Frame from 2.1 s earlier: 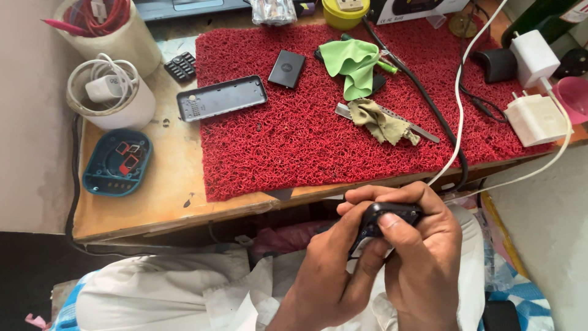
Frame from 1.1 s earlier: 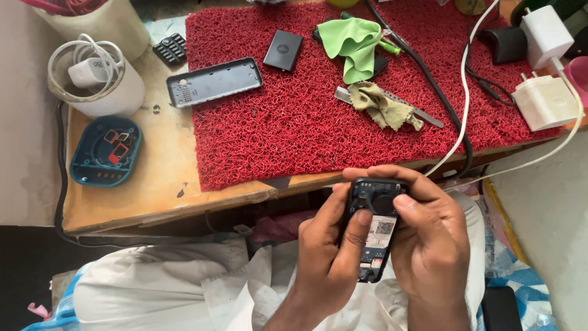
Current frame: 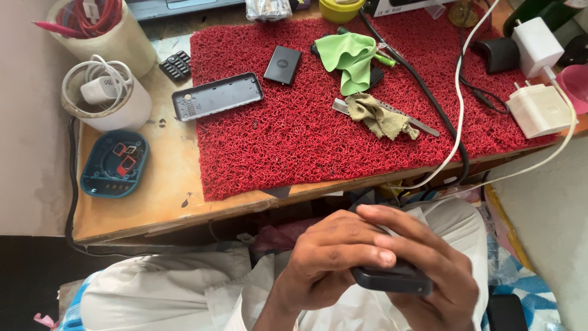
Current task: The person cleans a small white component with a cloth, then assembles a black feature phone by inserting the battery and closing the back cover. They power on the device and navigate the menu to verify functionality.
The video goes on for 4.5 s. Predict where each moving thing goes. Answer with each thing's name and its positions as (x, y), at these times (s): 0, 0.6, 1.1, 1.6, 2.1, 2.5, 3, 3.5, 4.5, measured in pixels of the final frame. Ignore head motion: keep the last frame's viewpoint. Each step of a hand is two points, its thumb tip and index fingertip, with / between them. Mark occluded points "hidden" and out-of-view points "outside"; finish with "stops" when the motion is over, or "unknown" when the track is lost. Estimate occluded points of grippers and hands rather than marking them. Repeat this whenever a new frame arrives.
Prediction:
black Jio feature phone: (390, 271) (355, 210) (342, 205) (319, 196) (260, 190) (227, 169) (208, 172) (186, 180) (240, 174)
beige cloth: (379, 117) (379, 117) (379, 117) (379, 117) (379, 117) (360, 73) (294, 55) (294, 55) outside
green cloth: (348, 59) (348, 59) (348, 59) (348, 59) (348, 59) (348, 59) (348, 59) (348, 59) outside
left hand: (366, 278)/(383, 255) (361, 219)/(355, 179) (343, 205)/(330, 166) (315, 198)/(299, 160) (252, 189)/(255, 155) (185, 173)/(210, 130) (165, 183)/(185, 137) (222, 159)/(242, 136) (213, 182)/(217, 143)
right hand: (377, 273)/(381, 232) (374, 257)/(360, 231) (366, 252)/(353, 225) (324, 249)/(327, 200) (335, 200)/(333, 162) (374, 78)/(380, 42) (394, 168)/(388, 161) (490, 250)/(490, 246) outside

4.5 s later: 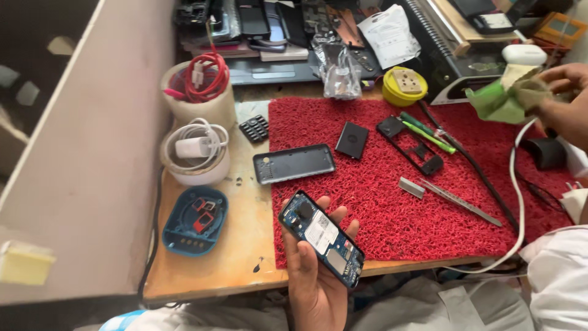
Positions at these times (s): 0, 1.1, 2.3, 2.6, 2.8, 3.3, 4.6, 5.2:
black Jio feature phone: (322, 239) (332, 228) (337, 231) (343, 251) (338, 260) (343, 264) (352, 311) (360, 301)
black inner phone housing frame: (410, 144) (329, 230) (334, 237) (342, 256) (342, 265) (350, 267) (360, 314) (368, 295)
beige cloth: (519, 97) (503, 133) stops
green cloth: (489, 99) (478, 118) stops
left hand: (300, 246)/(296, 205) (290, 242)/(314, 197) (316, 234)/(328, 201) (336, 241)/(334, 210) (329, 248)/(328, 224) (332, 249)/(331, 228) (290, 264)/(310, 289) (297, 230)/(312, 271)
right hand: (523, 96)/(530, 79) (336, 261)/(348, 203) (379, 258)/(363, 251) (384, 275)/(370, 253) (382, 290)/(370, 267) (374, 301)/(369, 278) (389, 330)/(388, 299) (402, 310)/(378, 286)

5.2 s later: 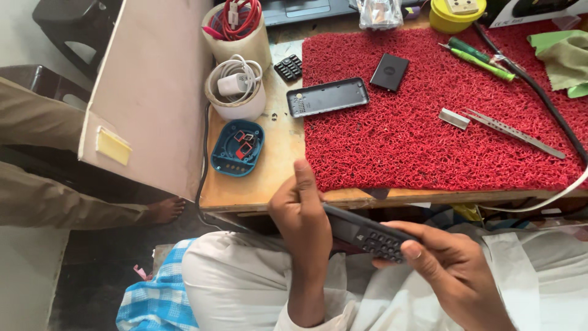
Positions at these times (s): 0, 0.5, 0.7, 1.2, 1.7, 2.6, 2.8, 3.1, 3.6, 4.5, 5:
black Jio feature phone: (363, 234) (400, 221) (390, 214) (378, 217) (361, 216) (374, 219) (374, 222) (353, 208) (299, 200) (323, 211) (328, 211)
black phone battery: (390, 72) (390, 72) (390, 72) (390, 72) (390, 72) (390, 72) (390, 72) (390, 72) (378, 63) (338, 220) (338, 213)
black inner phone housing frame: (363, 223) (399, 230) (390, 216) (378, 218) (361, 215) (374, 215) (374, 220) (352, 202) (299, 200) (320, 204) (325, 206)
left hand: (300, 164)/(317, 203) (379, 232)/(375, 199) (362, 211)/(365, 198) (371, 208)/(369, 200) (359, 225)/(352, 205) (342, 248)/(354, 212) (325, 241)/(352, 219) (291, 208)/(306, 171) (244, 183)/(273, 141) (274, 180)/(314, 144) (291, 183)/(314, 150)
right hand: (408, 247)/(389, 226) (467, 206)/(413, 205) (459, 231)/(420, 204) (443, 210)/(415, 196) (408, 217)/(392, 194) (434, 225)/(429, 201) (431, 223)/(419, 202) (401, 216)/(393, 196) (369, 71)/(387, 27) (339, 220)/(318, 196) (348, 278)/(336, 237)

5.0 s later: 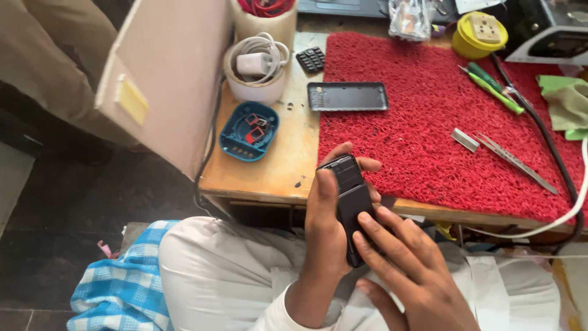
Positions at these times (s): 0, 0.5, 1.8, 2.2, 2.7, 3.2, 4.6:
black Jio feature phone: (351, 210) (368, 218) (395, 244) (400, 237) (404, 242) (397, 248) (478, 205)
black phone battery: (356, 213) (379, 229) hidden hidden hidden hidden hidden
black inner phone housing frame: (349, 204) (366, 212) hidden hidden hidden hidden hidden
left hand: (322, 175)/(344, 145) (380, 196)/(360, 149) (345, 179)/(376, 194) (363, 186)/(364, 224) (377, 193)/(403, 208) (401, 206)/(408, 218) (456, 223)/(424, 194)
right hand: (358, 281)/(356, 237) (386, 247)/(384, 209) (418, 261)/(379, 236) (427, 250)/(385, 233) (426, 261)/(393, 235) (424, 271)/(389, 248) (484, 236)/(451, 204)

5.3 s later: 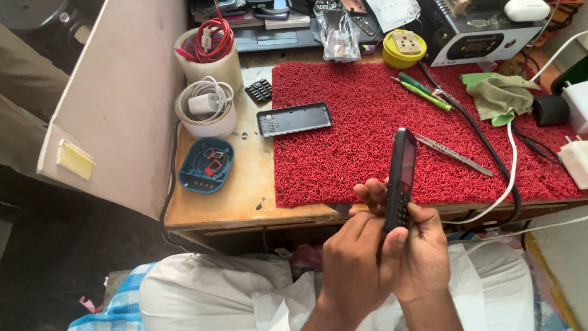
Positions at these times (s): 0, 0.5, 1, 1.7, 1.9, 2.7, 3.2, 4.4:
black Jio feature phone: (401, 182) (396, 181) (388, 183) (344, 208) (345, 215) (305, 198) hidden (302, 166)
black smartphone: hidden hidden hidden hidden hidden hidden (512, 290) (567, 178)
left hand: (406, 232)/(388, 233) (404, 234)/(385, 225) (387, 237)/(380, 228) (332, 205)/(332, 181) (338, 211)/(344, 189) (309, 198)/(298, 172) (284, 175)/(273, 158) (310, 159)/(307, 155)
right hand: (414, 204)/(379, 181) (408, 206)/(373, 179) (396, 210)/(371, 179) (372, 242)/(376, 210) (376, 250)/(386, 222) (329, 142)/(330, 118) (509, 271)/(517, 256) (539, 213)/outside

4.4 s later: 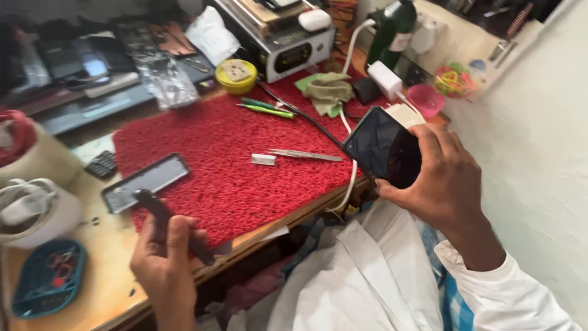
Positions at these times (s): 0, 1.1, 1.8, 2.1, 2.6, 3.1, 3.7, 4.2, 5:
black Jio feature phone: (175, 227) (182, 228) (185, 230) (176, 228) (181, 232) (183, 234) (181, 232) (192, 214) (219, 172)
black smartphone: (384, 149) (403, 184) (464, 261) (467, 289) hidden hidden hidden hidden hidden
metal tweezers: (305, 154) (305, 154) (305, 154) (305, 154) (307, 157) (338, 133) (344, 128) (347, 138) (347, 138)
left hand: (178, 217)/(179, 212) (189, 220)/(186, 212) (187, 222)/(179, 207) (181, 220)/(179, 208) (186, 223)/(182, 209) (187, 225)/(174, 206) (187, 224)/(172, 205) (191, 203)/(161, 195) (202, 199)/(185, 170)
right hand: (381, 181)/(413, 132) (404, 212)/(423, 167) (432, 270)/(443, 257) (452, 293)/(461, 285) (345, 178)/(347, 163) (343, 143)/(344, 136) (336, 130)/(341, 116) (226, 203)/(211, 194) (245, 190)/(222, 150)

